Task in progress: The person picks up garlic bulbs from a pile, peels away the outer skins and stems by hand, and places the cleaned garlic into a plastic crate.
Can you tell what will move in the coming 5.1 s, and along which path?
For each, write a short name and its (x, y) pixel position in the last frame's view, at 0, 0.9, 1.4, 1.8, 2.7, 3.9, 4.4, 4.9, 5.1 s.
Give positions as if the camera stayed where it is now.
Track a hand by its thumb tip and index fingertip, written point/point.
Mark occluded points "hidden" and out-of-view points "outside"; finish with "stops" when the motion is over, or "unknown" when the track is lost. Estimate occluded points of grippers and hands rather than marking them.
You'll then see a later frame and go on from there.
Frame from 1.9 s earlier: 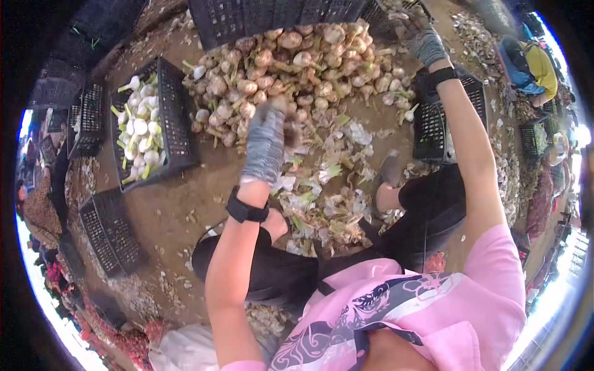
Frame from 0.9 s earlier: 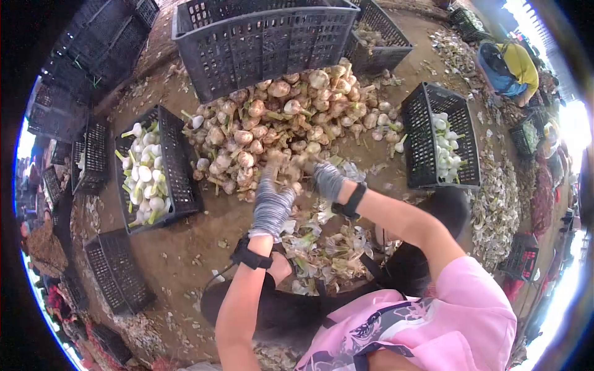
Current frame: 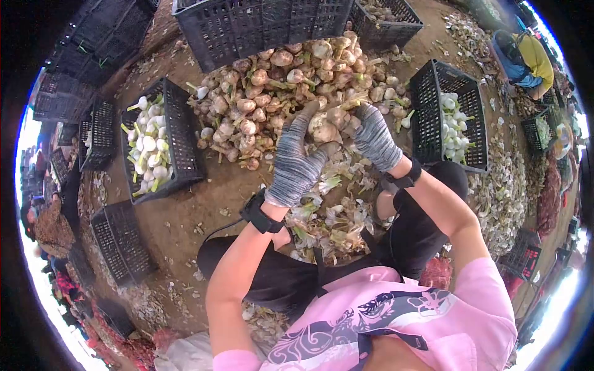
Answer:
garlic bulb with thin stem: (322, 128) (311, 134) (317, 137) (326, 142) (305, 125) hidden hidden hidden hidden
garlic bulb with green stem: hidden hidden hidden hidden hidden (296, 78) (281, 107) stops
left hand: (336, 147)/(316, 105) (296, 124)/(304, 133) (313, 133)/(311, 123) (309, 134)/(313, 126) (286, 125)/(291, 120) (299, 136)/(298, 132) (292, 127)/(276, 107) (298, 122)/(283, 100) (287, 115)/(286, 103)
right hand: (343, 120)/(344, 105) (335, 149)/(328, 136) (350, 118)/(339, 120) (333, 140)/(325, 144) (345, 128)/(340, 123) (305, 69)/(300, 78) (301, 92)/(294, 96) (309, 101)/(308, 98) (310, 106)/(308, 99)

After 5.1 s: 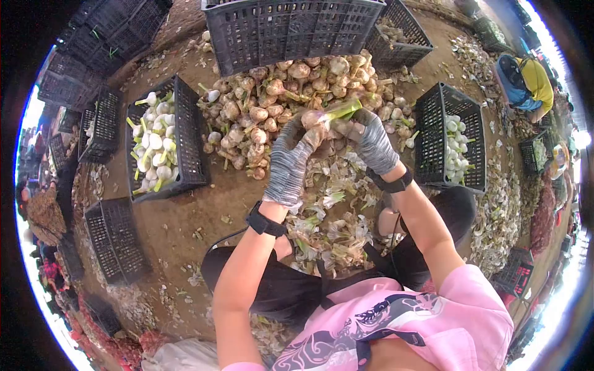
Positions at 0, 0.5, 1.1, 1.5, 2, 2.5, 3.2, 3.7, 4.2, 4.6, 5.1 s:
garlic bulb with green stem: (314, 121) (311, 145) (321, 144) (314, 133) (384, 135) hidden hidden hidden hidden hidden hidden
large garlic bulb with green stem: hidden hidden hidden hidden hidden (323, 124) (328, 109) (318, 146) (315, 150) (314, 145) (308, 150)
left hand: (318, 130)/(316, 117) (287, 120)/(300, 132) (320, 139)/(315, 129) (294, 134)/(301, 126) (346, 162)/(343, 152) (339, 172)/(340, 165) (314, 141)/(300, 128) (305, 127)/(314, 126) (302, 130)/(307, 129) (302, 128)/(320, 134) (294, 122)/(314, 137)
right hand: (338, 123)/(334, 115) (340, 148)/(334, 141) (360, 131)/(346, 121) (350, 171)/(336, 162) (400, 136)/(381, 132) (336, 107)/(325, 112) (331, 131)/(323, 127) (351, 140)/(340, 137) (331, 146)/(327, 138) (335, 155)/(330, 149) (336, 160)/(332, 155)

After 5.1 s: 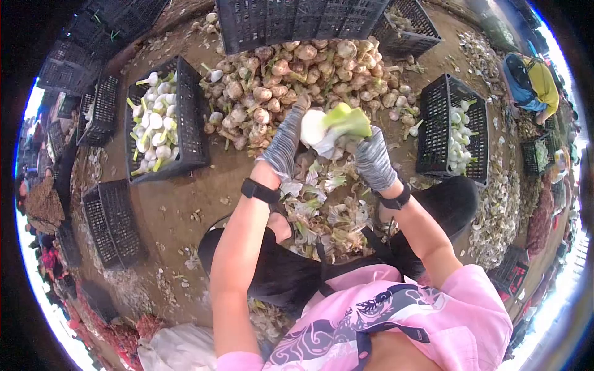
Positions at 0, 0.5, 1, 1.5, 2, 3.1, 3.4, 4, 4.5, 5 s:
large garlic bulb with green stem: (315, 127) (327, 129) (337, 120) (274, 109) hidden hidden hidden hidden hidden hidden
large garlic bulb with thick stem: hidden hidden hidden hidden (325, 124) (302, 106) (305, 106) (296, 123) (305, 124) (314, 131)
left hand: (302, 98)/(321, 115) (338, 126)/(330, 115) (315, 112)/(324, 108) (252, 107)/(259, 109) (162, 110)/(170, 104) (314, 125)/(292, 88) (321, 129)/(297, 87) (267, 97)/(296, 110) (325, 113)/(310, 115) (285, 104)/(300, 102)
right hand: (343, 138)/(339, 133) (355, 135)/(347, 121) (352, 144)/(345, 131) (341, 157)/(343, 144) (319, 132)/(320, 127) (321, 113)/(319, 94) (326, 121)/(320, 96) (320, 139)/(317, 121) (330, 132)/(325, 119) (343, 107)/(329, 109)

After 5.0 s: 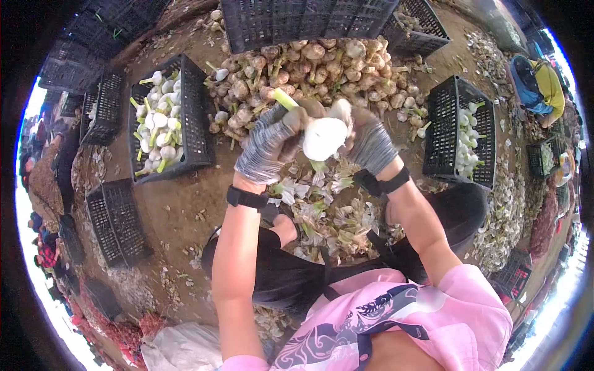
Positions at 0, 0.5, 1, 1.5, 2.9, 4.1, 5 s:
large garlic bulb with thick stem: (324, 137) (313, 122) (317, 134) (306, 120) hidden hidden hidden
left hand: (296, 111)/(311, 108) (300, 102)/(303, 101) (317, 114)/(316, 108) (282, 108)/(288, 106) (269, 115)/(258, 105) (314, 129)/(306, 117) (315, 114)/(319, 116)
right hand: (354, 112)/(339, 114) (334, 138)/(337, 120) (340, 126)/(337, 113) (368, 157)/(357, 147) (328, 125)/(331, 119) (329, 153)/(330, 137) (345, 142)/(341, 135)

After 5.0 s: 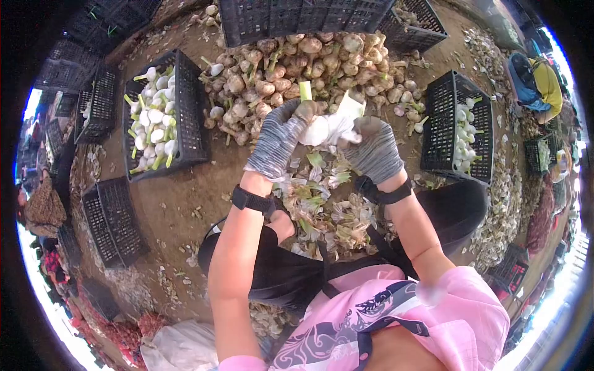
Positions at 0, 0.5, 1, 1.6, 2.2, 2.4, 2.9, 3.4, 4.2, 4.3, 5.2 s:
round garlic bulb with green stem: (314, 129) (298, 116) (161, 106) (169, 95) stops
small garlic bulb with green stem: hidden hidden hidden hidden (326, 115) (332, 122) (325, 115) (317, 130) (335, 125) (321, 115) (348, 140)
left hand: (315, 107)/(318, 109) (280, 111)/(289, 103) (148, 122)/(160, 113) (248, 101)/(252, 95) (337, 135)/(324, 105) (348, 142)/(332, 109) (326, 122)/(326, 112) (298, 104)/(306, 121) (321, 118)/(326, 111) (304, 112)/(311, 105) (337, 134)/(336, 129)
right hand: (344, 136)/(340, 129) (352, 185)/(334, 159) (334, 174)/(333, 169) (327, 127)/(332, 129) (348, 113)/(340, 110) (349, 114)/(341, 107) (344, 125)/(341, 113) (335, 143)/(333, 134) (352, 145)/(344, 138) (359, 169)/(349, 157) (358, 131)/(350, 121)

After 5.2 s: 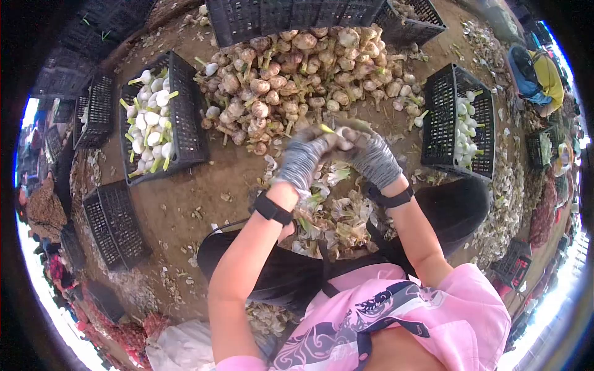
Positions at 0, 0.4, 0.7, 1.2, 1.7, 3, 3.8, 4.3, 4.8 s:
small garlic bulb with green stem: (343, 138) (471, 117) hidden hidden hidden hidden hidden hidden hidden
garlic bulb with long pale stem: hidden hidden hidden (334, 109) (320, 120) (338, 135) (324, 132) (337, 130) (333, 123)
left hand: (331, 133)/(331, 127) (348, 160)/(349, 156) (343, 161)/(339, 151) (330, 150)/(319, 133) (333, 137)/(321, 109) (330, 129)/(341, 122) (310, 111)/(324, 119) (342, 130)/(340, 113) (323, 124)/(335, 109)
right hand: (353, 129)/(345, 119) (466, 123)/(457, 111) (340, 109)/(341, 104) (343, 110)/(339, 112) (352, 139)/(342, 133) (355, 140)/(351, 123) (351, 145)/(345, 137) (363, 137)/(356, 128) (364, 136)/(359, 122)

